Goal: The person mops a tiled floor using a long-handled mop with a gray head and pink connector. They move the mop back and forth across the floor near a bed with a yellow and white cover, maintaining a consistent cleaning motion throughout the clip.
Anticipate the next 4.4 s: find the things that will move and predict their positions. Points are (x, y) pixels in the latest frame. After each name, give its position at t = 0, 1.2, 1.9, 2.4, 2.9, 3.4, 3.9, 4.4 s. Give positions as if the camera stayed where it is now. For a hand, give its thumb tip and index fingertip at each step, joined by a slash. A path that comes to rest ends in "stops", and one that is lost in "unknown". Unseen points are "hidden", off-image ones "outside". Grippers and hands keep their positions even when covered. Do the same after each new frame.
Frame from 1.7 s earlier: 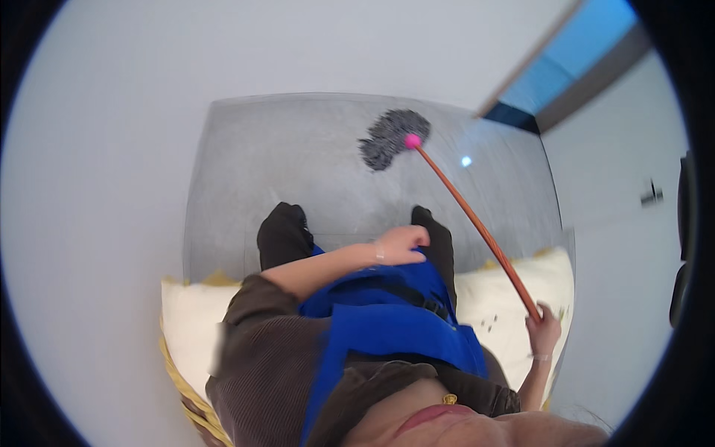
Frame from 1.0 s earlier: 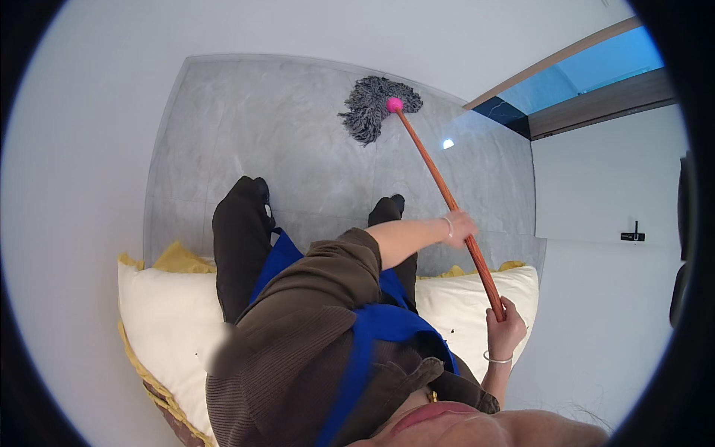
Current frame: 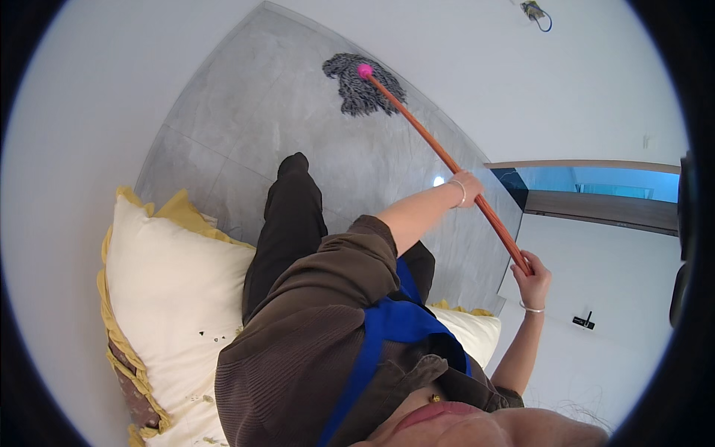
gray string mop with orange handle: (427, 135) (317, 89) (393, 194) (433, 258) (426, 251) (398, 190) (349, 144) (300, 199)
left hand: (470, 200)/(471, 197) (337, 128)/(310, 107) (410, 257)/(383, 229) (432, 319)/(447, 314) (434, 302)/(435, 296) (419, 240)/(416, 233) (388, 171)/(383, 164) (350, 184)/(338, 179)
right hand: (515, 268)/(524, 254) (351, 179)/(343, 185) (431, 311)/(419, 309) (464, 381)/(476, 366) (475, 384)/(490, 370) (461, 334)/(474, 323) (466, 271)/(476, 255) (540, 264)/(541, 258)

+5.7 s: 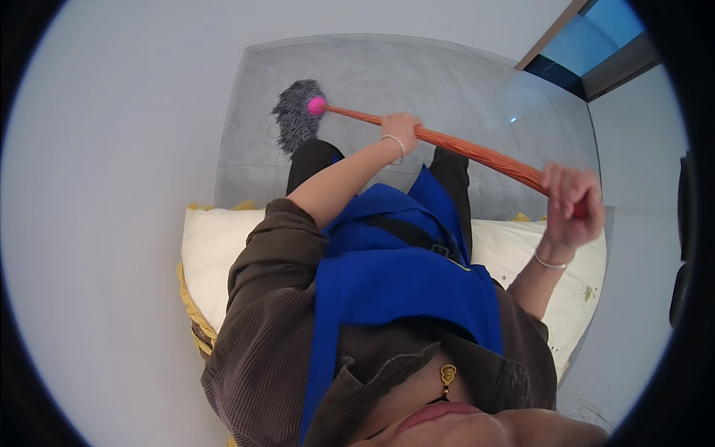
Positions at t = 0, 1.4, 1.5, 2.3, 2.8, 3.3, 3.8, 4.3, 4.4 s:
gray string mop with orange handle: (391, 124) (471, 169) (472, 170) (507, 203) (502, 187) (588, 208) (607, 224) (604, 242) (599, 245)
left hand: (409, 134)/(417, 132) (498, 192)/(502, 186) (498, 191)/(502, 185) (484, 187)/(486, 183) (461, 174)/(464, 165) (564, 204)/(566, 205) (580, 228)/(584, 229) (591, 259)/(594, 260) (595, 267)/(597, 268)
right hand: (598, 193)/(576, 201) (614, 296)/(613, 290) (614, 294)/(611, 288) (563, 268)/(564, 270) (560, 262)/(563, 263) (627, 281)/(630, 275) (614, 309)/(618, 307) (631, 335)/(635, 331) (635, 341)/(641, 338)

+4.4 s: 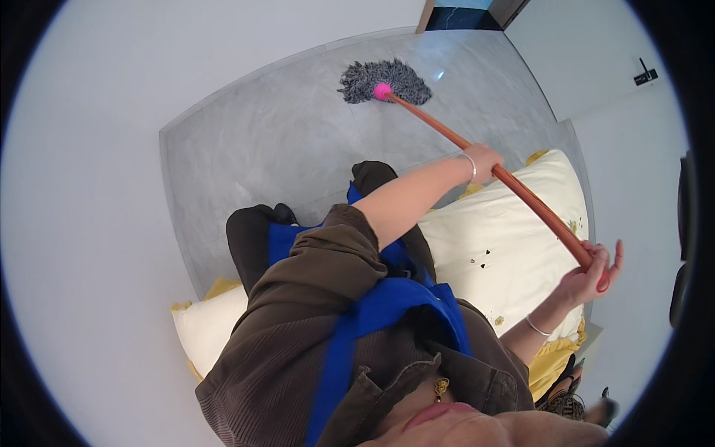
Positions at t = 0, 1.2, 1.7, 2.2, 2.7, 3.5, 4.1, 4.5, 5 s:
gray string mop with orange handle: (458, 141) (355, 127) (296, 168) (326, 179) (390, 158) (439, 157) (413, 136) (339, 123) (242, 155)
left hand: (488, 173)/(492, 173) (394, 120)/(398, 113) (315, 160)/(319, 155) (351, 173)/(356, 170) (415, 169)/(419, 169) (470, 186)/(475, 185) (471, 167)/(479, 164) (394, 136)/(401, 129) (283, 158)/(281, 152)
right hand: (600, 250)/(614, 241) (516, 101)/(515, 90) (391, 177)/(386, 160) (464, 231)/(465, 219) (572, 258)/(577, 228) (584, 268)/(582, 283) (596, 227)/(597, 251) (502, 158)/(515, 177) (327, 197)/(335, 201)

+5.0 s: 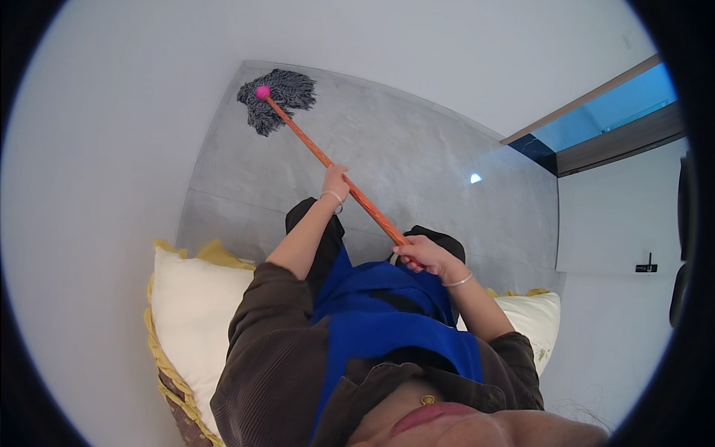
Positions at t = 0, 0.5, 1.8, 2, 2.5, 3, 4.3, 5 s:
gray string mop with orange handle: (315, 151) (334, 153) (513, 222) (504, 218) (500, 252) (499, 254) (349, 174) (421, 222)
left hand: (344, 175)/(342, 169) (343, 163)/(340, 168) (494, 243)/(490, 245) (483, 244)/(479, 247) (490, 272)/(488, 272) (496, 273)/(493, 272) (358, 167)/(356, 169) (342, 201)/(335, 188)
right hand: (396, 246)/(397, 251) (392, 229)/(391, 234) (497, 278)/(491, 275) (473, 270)/(469, 270) (498, 363)/(490, 355) (506, 372)/(520, 364) (440, 255)/(444, 254) (480, 253)/(485, 229)

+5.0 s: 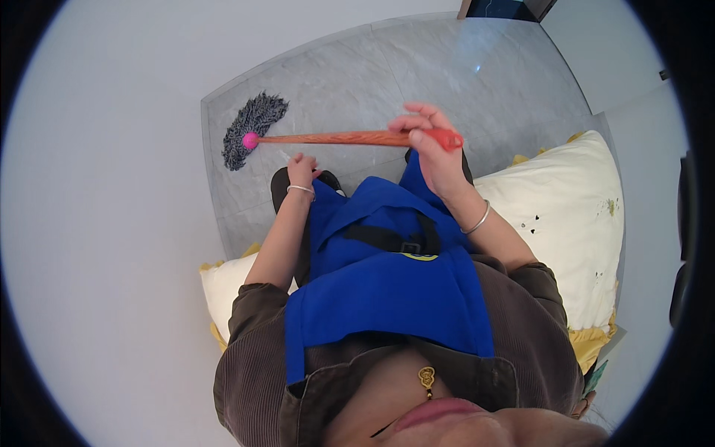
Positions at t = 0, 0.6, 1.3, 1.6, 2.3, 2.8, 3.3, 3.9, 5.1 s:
gray string mop with orange handle: (324, 139) (392, 121) (494, 121) (490, 119) (374, 109) (256, 169) (291, 199) (311, 179) (455, 169)
left hand: (312, 155)/(305, 148) (370, 136)/(374, 122) (509, 142)/(514, 140) (521, 141)/(524, 138) (418, 109)/(423, 105) (286, 149)/(288, 141) (302, 181)/(302, 176) (321, 158)/(324, 153) (487, 188)/(496, 187)
right hand: (415, 131)/(409, 104) (543, 145)/(540, 131) (667, 222)/(671, 204) (666, 197)/(668, 190) (570, 85)/(569, 78) (344, 37)/(340, 33) (381, 70)/(357, 62) (452, 134)/(447, 136) (632, 340)/(638, 331)

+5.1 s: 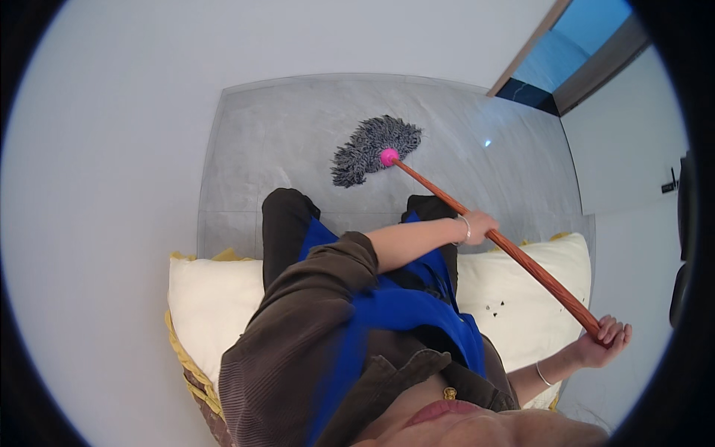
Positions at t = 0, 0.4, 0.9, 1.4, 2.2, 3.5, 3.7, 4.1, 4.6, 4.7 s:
gray string mop with orange handle: (460, 209) (440, 193) (343, 156) (273, 154) (392, 152) (502, 164) (501, 161) (479, 162) (377, 144) (359, 142)
left hand: (480, 234)/(488, 234) (479, 226)/(487, 224) (378, 173)/(383, 167) (309, 168)/(295, 165) (414, 176)/(412, 184) (503, 206)/(500, 205) (508, 202)/(504, 200) (505, 197)/(499, 199) (423, 160)/(419, 164) (406, 154)/(401, 158)
right hand: (622, 336)/(627, 325) (624, 299)/(627, 290) (502, 209)/(492, 214) (321, 202)/(316, 206) (468, 224)/(457, 226) (523, 292)/(533, 261) (538, 290)/(546, 255) (561, 303)/(558, 266) (519, 245)/(492, 222) (493, 226)/(465, 206)

